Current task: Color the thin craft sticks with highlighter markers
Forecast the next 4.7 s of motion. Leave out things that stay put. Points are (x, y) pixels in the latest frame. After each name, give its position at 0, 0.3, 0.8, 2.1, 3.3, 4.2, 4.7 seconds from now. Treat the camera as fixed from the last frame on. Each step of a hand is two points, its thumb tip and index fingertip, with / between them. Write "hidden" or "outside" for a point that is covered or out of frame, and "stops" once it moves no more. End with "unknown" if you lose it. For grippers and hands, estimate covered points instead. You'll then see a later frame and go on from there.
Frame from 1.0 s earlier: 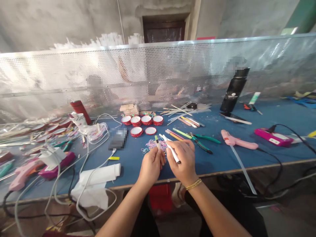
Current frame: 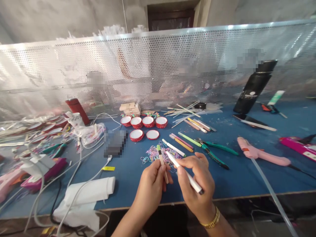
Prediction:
right hand: (180, 168)/(177, 165) (182, 168)/(180, 171) (178, 169)/(177, 173) stops

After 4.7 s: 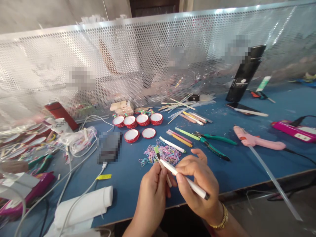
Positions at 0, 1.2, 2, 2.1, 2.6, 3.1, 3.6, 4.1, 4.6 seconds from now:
right hand: (180, 174)/(179, 178) (182, 173)/(181, 176) (181, 173)/(180, 176) (181, 172)/(181, 176) (181, 173)/(179, 176) (180, 175)/(173, 172) (179, 173)/(171, 168) (181, 173)/(173, 165) (182, 169)/(177, 166)

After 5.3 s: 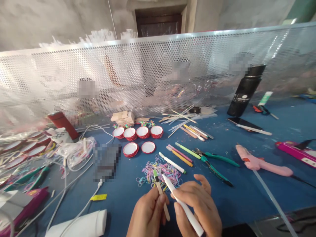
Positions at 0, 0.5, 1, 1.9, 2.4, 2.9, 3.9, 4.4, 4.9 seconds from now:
right hand: (182, 199)/(175, 197) (181, 201)/(177, 200) (180, 202)/(175, 205) (179, 204)/(174, 206) (179, 204)/(173, 205) stops

